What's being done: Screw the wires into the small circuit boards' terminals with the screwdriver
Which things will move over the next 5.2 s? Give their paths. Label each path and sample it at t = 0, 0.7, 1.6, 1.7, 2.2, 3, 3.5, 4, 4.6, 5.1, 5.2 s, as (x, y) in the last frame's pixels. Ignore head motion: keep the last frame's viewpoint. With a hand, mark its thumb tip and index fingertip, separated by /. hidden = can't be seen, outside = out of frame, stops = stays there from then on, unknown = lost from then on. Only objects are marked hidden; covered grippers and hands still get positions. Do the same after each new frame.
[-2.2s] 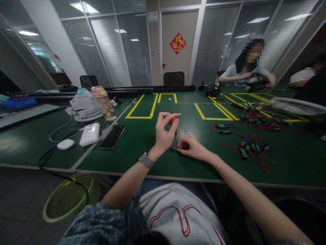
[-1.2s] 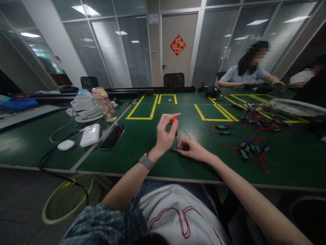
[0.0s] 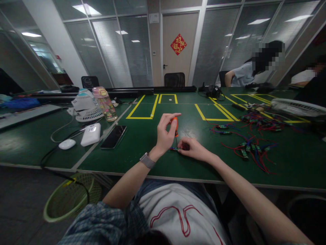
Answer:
left hand: (175, 119)/(181, 116) (177, 120)/(180, 118) (173, 120)/(181, 116) (173, 119)/(181, 116) (175, 120)/(180, 115) (174, 119)/(179, 112) (179, 121)/(180, 115) (179, 121)/(180, 115) (184, 124)/(176, 118) (182, 122)/(179, 116) (179, 121)/(180, 114)

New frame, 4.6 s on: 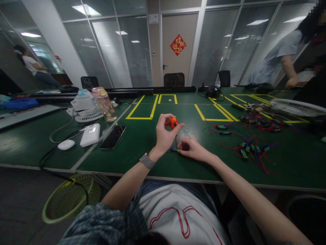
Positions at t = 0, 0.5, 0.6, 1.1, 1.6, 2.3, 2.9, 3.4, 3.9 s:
left hand: (183, 124)/(175, 119) (181, 123)/(179, 116) (178, 121)/(179, 114) (183, 124)/(180, 119) (176, 119)/(181, 116) (177, 119)/(181, 118) (179, 121)/(183, 116) (180, 123)/(182, 118) (175, 120)/(181, 115)

